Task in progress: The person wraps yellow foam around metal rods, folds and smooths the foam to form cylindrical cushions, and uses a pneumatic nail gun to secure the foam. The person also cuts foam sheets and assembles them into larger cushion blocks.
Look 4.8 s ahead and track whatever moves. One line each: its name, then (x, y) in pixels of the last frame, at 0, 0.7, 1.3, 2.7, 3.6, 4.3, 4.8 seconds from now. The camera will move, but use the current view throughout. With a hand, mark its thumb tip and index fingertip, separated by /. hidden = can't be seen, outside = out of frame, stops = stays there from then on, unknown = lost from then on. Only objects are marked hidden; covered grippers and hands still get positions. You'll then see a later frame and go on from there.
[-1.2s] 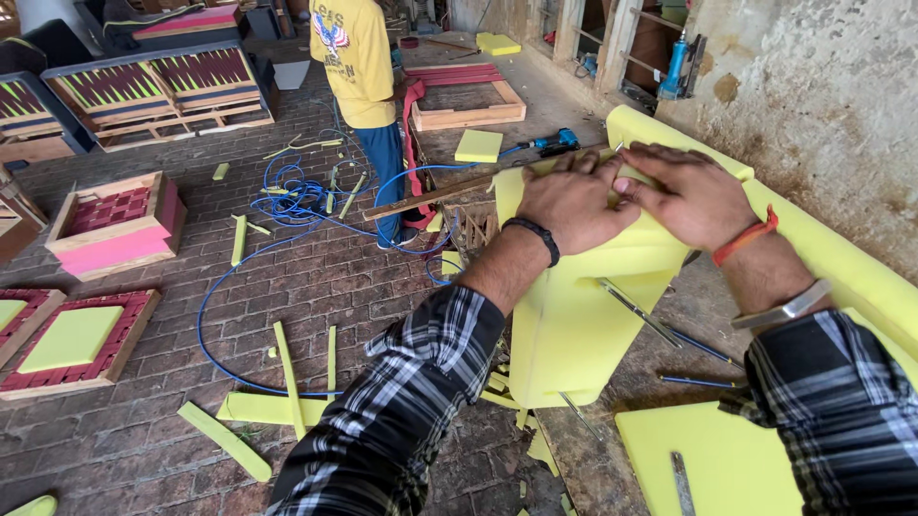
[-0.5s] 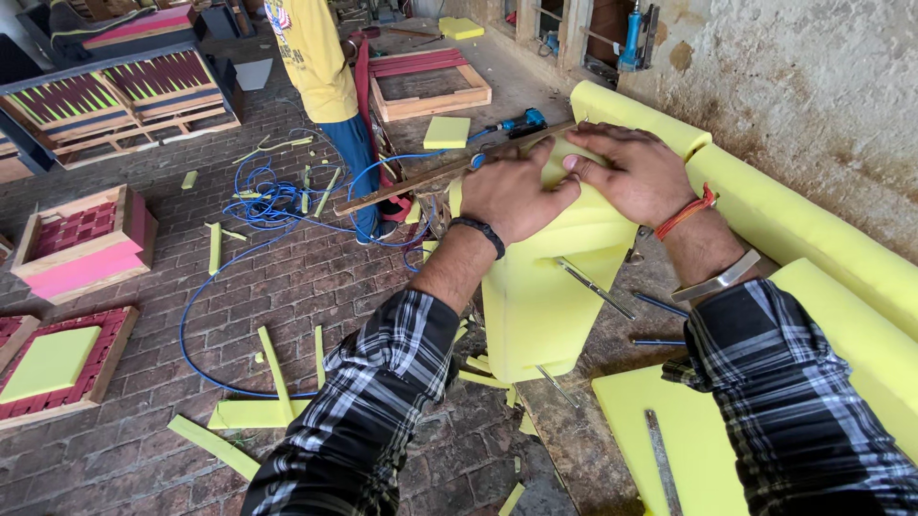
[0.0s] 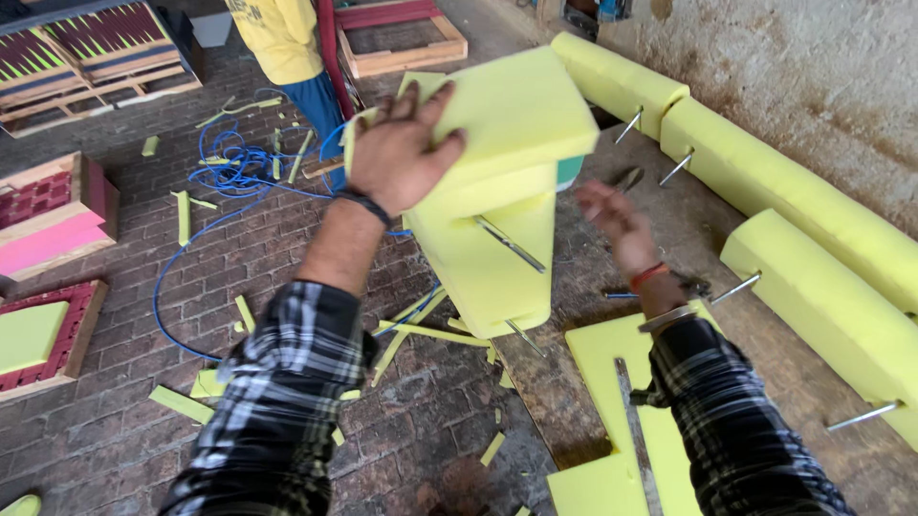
yellow foam-covered block with metal bolts: (485, 208) (491, 207) (565, 318) (593, 319) stops
metal glue spray gun with canister: hidden hidden (517, 199) (517, 199) (529, 204) (516, 202) (506, 284)
blue air hose: (194, 353) (194, 353) (194, 353) (194, 353) (194, 353) (314, 221) (260, 295)
left hand: (463, 138)/(446, 81) (316, 153)/(327, 140) (452, 367)/(462, 335) unknown
right hand: (607, 192)/(584, 172) (483, 292)/(532, 267) (558, 316)/(568, 323) (481, 270)/(495, 266) (476, 223)/(508, 233) (466, 225)/(473, 223) (444, 301)/(458, 295)

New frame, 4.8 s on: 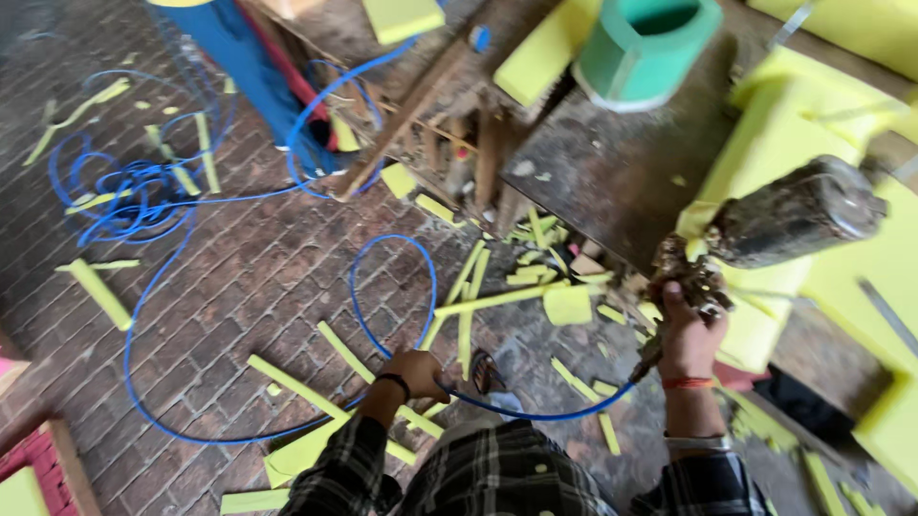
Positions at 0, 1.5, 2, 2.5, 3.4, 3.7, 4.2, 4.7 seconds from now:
metal glue spray gun with canister: (757, 236) (821, 469) (860, 511) (867, 512) (788, 459) (763, 444) (757, 450) (759, 456)
blue air hose: (438, 387) (461, 379) (466, 388) (465, 388) (439, 387) (433, 378) (432, 369) (442, 373)
left hand: (447, 402)/(429, 388) (497, 427)/(499, 408) (511, 446)/(514, 425) (518, 452)/(518, 429) (486, 443)/(484, 421) (468, 426)/(468, 404) (458, 404)/(460, 383) (468, 409)/(471, 388)
right hand: (670, 285)/(682, 270) (719, 477)/(742, 470) (754, 506)/(776, 499) (766, 508)/(790, 501) (704, 468)/(729, 460) (678, 454)/(700, 446) (665, 449)/(687, 444) (672, 460)/(696, 458)

